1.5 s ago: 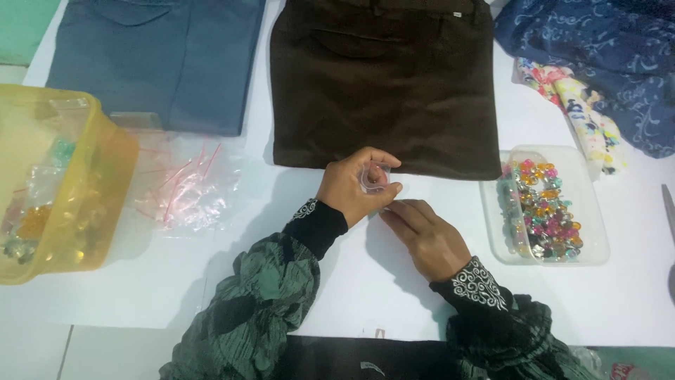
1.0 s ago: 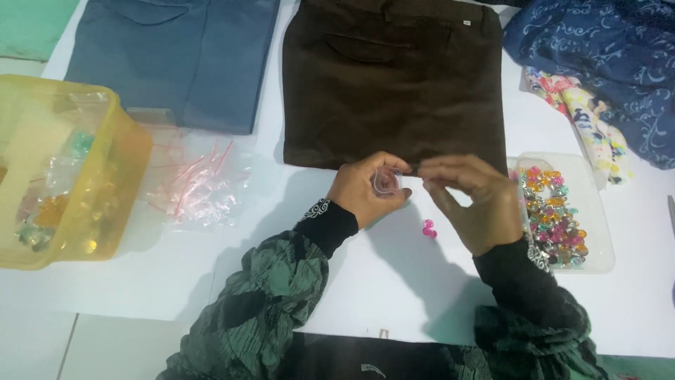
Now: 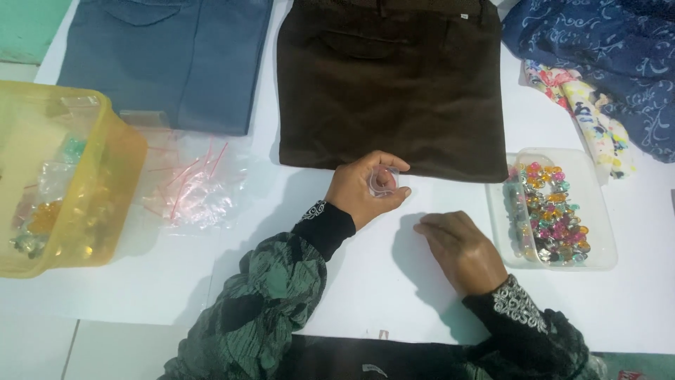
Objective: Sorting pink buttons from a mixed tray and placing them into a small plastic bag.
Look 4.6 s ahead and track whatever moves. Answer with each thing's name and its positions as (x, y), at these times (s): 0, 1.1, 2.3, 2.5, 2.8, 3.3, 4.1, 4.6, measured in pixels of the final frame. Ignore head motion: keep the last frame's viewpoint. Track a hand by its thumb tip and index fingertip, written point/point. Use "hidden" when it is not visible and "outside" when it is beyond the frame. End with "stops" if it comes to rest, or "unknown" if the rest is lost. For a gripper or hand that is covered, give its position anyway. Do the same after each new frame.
small clear zip bag: (382, 182) (404, 169) (397, 182) (400, 181) (395, 182) (410, 149) (413, 158) (409, 149)
a few pink buttons: hidden (393, 183) (396, 190) (397, 190) (391, 197) (401, 166) (406, 177) (402, 171)
left hand: (404, 194)/(402, 170) (404, 198)/(399, 170) (398, 171)/(394, 167) (397, 169)/(392, 167) (392, 161)/(390, 162) (412, 187)/(411, 159) (412, 182)/(408, 178) (405, 173)/(398, 165)
right hand: (427, 229)/(420, 226) (428, 164)/(436, 146) (411, 173)/(409, 173) (415, 172)/(410, 174) (399, 182)/(400, 180) (424, 161)/(411, 154) (418, 166)/(419, 163) (401, 183)/(408, 167)

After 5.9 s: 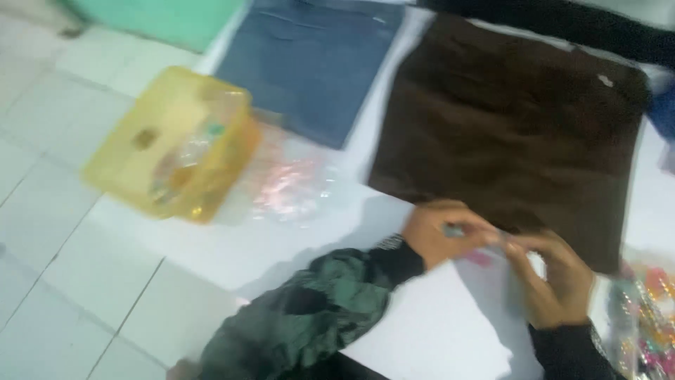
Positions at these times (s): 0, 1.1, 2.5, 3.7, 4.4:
small clear zip bag: (487, 249) (158, 148) hidden hidden hidden
a few pink buttons: (478, 258) (155, 179) hidden hidden hidden
left hand: (495, 240)/(494, 233) (142, 151)/(123, 119) (573, 317)/(604, 305) (657, 356)/(668, 369) (661, 357)/(653, 354)
right hand: (510, 243)/(511, 245) (185, 137)/(182, 118) outside/(668, 343) outside outside

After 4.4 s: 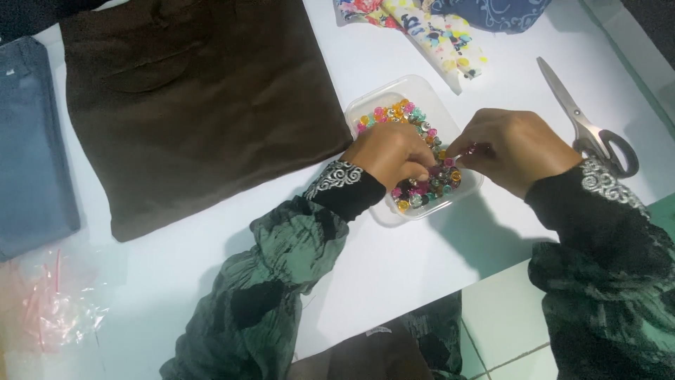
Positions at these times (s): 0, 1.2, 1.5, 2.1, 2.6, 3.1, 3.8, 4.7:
bunch of pink buttons: hidden (257, 231) (250, 231) (235, 230) stops
left hand: (428, 173)/(424, 175) (257, 232)/(260, 222) (244, 235)/(249, 225) (369, 166)/(373, 164) (388, 147)/(383, 144) (389, 119)/(397, 117) (399, 136)/(410, 129) (398, 80)/(411, 89)
right hand: (458, 160)/(451, 159) (298, 230)/(294, 229) (269, 240)/(264, 236) (392, 186)/(378, 171) (411, 173)/(402, 164) (404, 175)/(396, 169) (438, 119)/(435, 123) (434, 120)/(421, 123)

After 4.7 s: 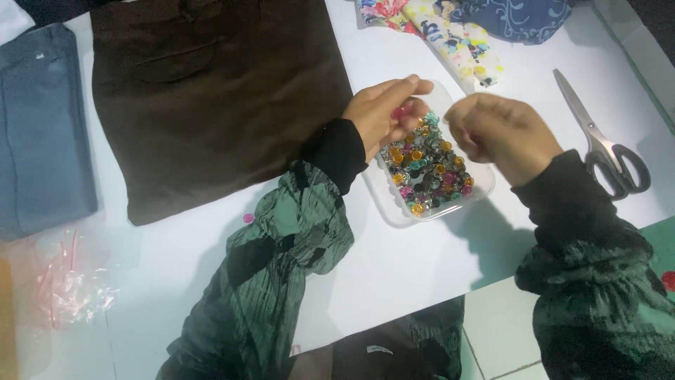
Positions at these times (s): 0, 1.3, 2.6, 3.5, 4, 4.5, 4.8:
left hand: (420, 83)/(431, 93) (413, 154)/(404, 144) (388, 152)/(388, 146) (235, 220)/(235, 194) (222, 216)/(239, 197) stops
right hand: (454, 124)/(440, 127) (441, 176)/(440, 164) (433, 161)/(432, 153) (266, 202)/(243, 204) unknown

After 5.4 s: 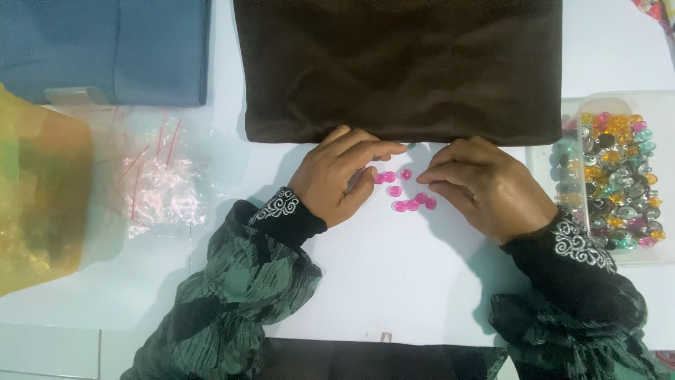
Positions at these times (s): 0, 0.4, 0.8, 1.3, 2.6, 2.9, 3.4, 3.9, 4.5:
left hand: (369, 168)/(399, 150) (371, 165)/(399, 148) (369, 166)/(401, 148) (367, 162)/(398, 146) (368, 179)/(397, 150) (373, 178)/(397, 155) (372, 176)/(395, 155) (521, 224)/(549, 199) (585, 223)/(623, 216)
right hand: (430, 187)/(421, 178) (424, 220)/(415, 188) (430, 194)/(422, 175) (405, 213)/(400, 177) (400, 210)/(388, 187) (448, 184)/(428, 156) (434, 200)/(419, 162) (518, 212)/(521, 177) (645, 233)/(617, 217)

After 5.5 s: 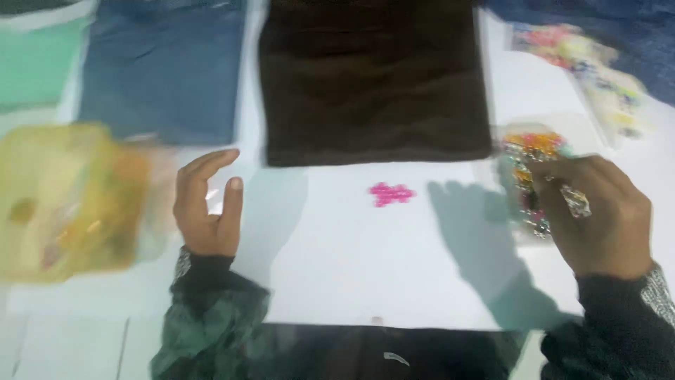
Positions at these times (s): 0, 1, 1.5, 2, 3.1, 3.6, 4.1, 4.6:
small clear zip bag: hidden (225, 191) (289, 161) (315, 184) (350, 157) (343, 152) (344, 150) (339, 163)
left hand: (234, 179)/(232, 157) (196, 234)/(193, 226) (287, 177)/(287, 172) (224, 176)/(167, 157) (348, 147)/(348, 150) (350, 157)/(336, 153) (349, 158)/(333, 161) (358, 164)/(358, 146)
right hand: (550, 179)/(533, 170) (249, 188)/(252, 190) (297, 208)/(297, 209) (327, 178)/(330, 183) (357, 151)/(364, 124) (351, 151)/(352, 151) (340, 170)/(344, 164) (343, 172)/(341, 165)

